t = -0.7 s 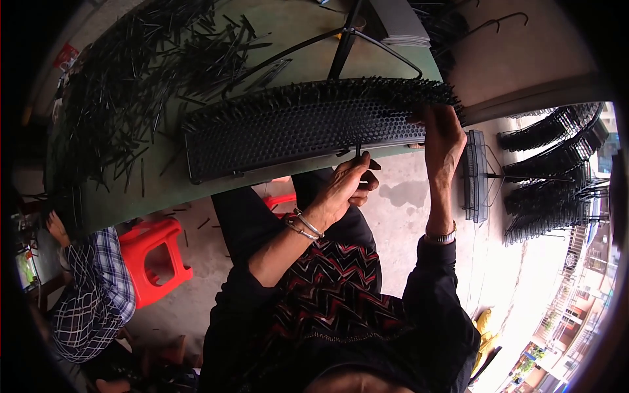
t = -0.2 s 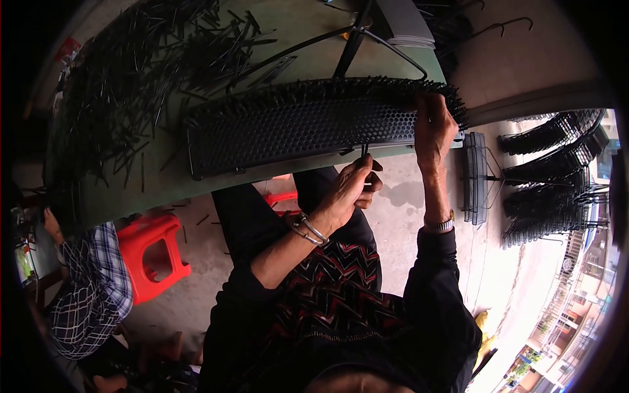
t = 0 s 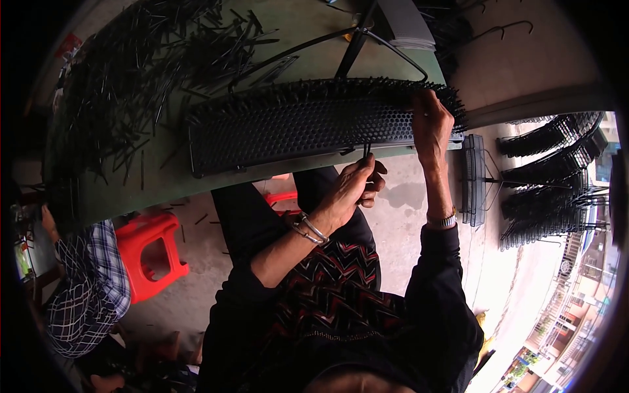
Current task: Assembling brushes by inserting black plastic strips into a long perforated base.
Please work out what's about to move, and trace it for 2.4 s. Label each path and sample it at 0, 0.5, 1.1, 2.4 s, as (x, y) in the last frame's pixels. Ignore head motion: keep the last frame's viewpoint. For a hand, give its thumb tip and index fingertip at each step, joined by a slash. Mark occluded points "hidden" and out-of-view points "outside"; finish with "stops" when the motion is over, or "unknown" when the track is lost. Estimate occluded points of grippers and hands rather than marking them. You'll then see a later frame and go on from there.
left hand: (371, 154)/(383, 174) (375, 153)/(389, 173) (388, 161)/(399, 193) (345, 142)/(358, 169)
right hand: (415, 97)/(414, 93) (393, 98)/(396, 83) (391, 157)/(384, 154) (424, 89)/(424, 81)

